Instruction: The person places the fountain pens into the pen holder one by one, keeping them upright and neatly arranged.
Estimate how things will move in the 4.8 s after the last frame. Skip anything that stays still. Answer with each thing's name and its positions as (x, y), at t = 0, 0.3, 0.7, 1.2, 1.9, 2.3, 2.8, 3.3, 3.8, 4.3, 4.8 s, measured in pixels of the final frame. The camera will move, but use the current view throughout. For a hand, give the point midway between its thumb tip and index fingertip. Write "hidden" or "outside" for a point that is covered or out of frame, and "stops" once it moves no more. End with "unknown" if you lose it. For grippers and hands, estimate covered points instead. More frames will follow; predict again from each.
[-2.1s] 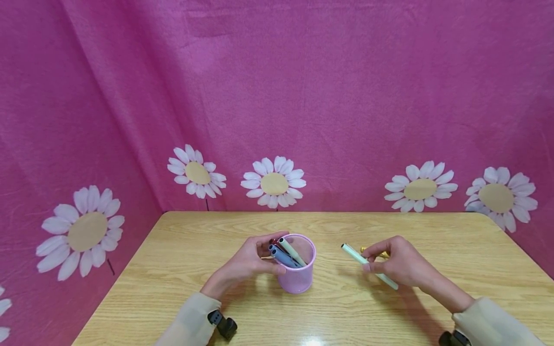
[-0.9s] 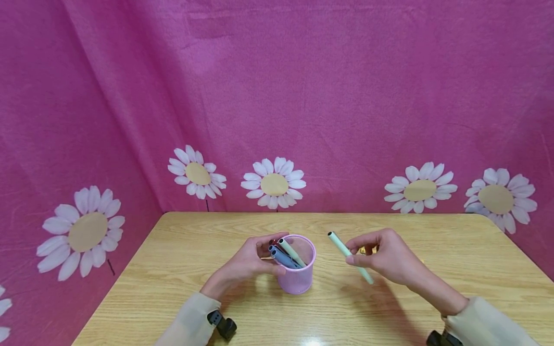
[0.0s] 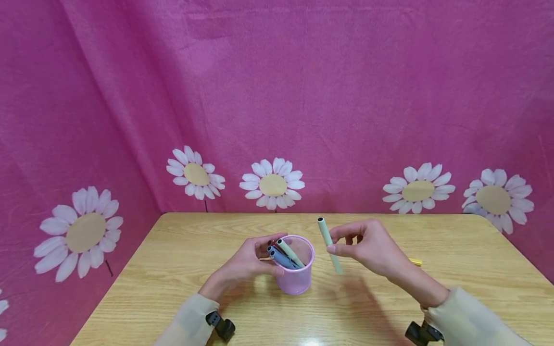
pale green fountain pen: (330, 246) (322, 240) (313, 232) (301, 232) (299, 242) (298, 245) (297, 251) (291, 252) stops
right hand: (328, 240) (321, 236) (313, 228) (301, 228) (300, 237) (298, 241) (298, 244) (311, 245) (343, 248) (362, 253) (379, 255)

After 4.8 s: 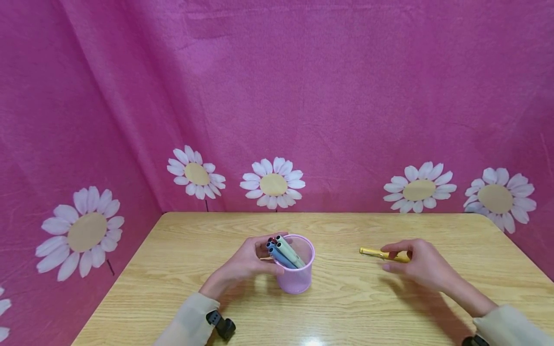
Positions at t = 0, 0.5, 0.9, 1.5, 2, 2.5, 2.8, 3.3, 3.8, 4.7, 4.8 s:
yellow fountain pen: (390, 256) (390, 256) (390, 256) (389, 256) (388, 258) (387, 260) (385, 262) (377, 264) (376, 266) (371, 268) (371, 268)
right hand: (380, 254) (387, 254) (386, 252) (380, 253) (378, 256) (377, 258) (374, 259) (367, 263) (367, 266) (361, 268) (361, 268)

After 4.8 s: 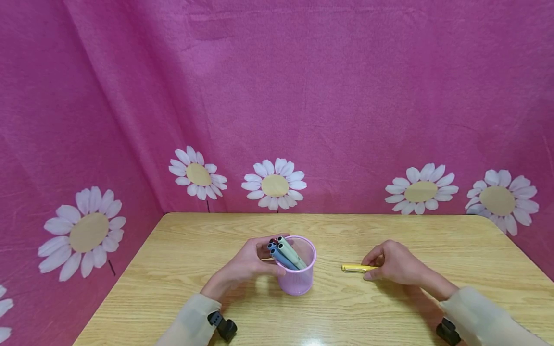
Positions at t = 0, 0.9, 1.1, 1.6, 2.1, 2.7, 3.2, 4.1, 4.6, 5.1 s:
yellow fountain pen: (373, 269) (371, 267) (369, 265) (367, 262) (364, 262) (358, 260) (353, 258) (345, 253) (336, 247) (324, 242)
right hand: (363, 270) (361, 267) (360, 266) (358, 260) (356, 258) (350, 254) (347, 251) (340, 246) (332, 243) (322, 237)

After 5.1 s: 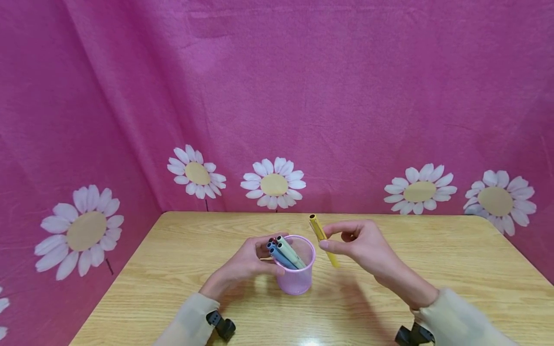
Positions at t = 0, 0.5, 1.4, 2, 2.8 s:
yellow fountain pen: (324, 241) (316, 233) (305, 231) (303, 238) (302, 261)
right hand: (322, 237) (315, 230) (305, 225) (303, 233) (310, 242)

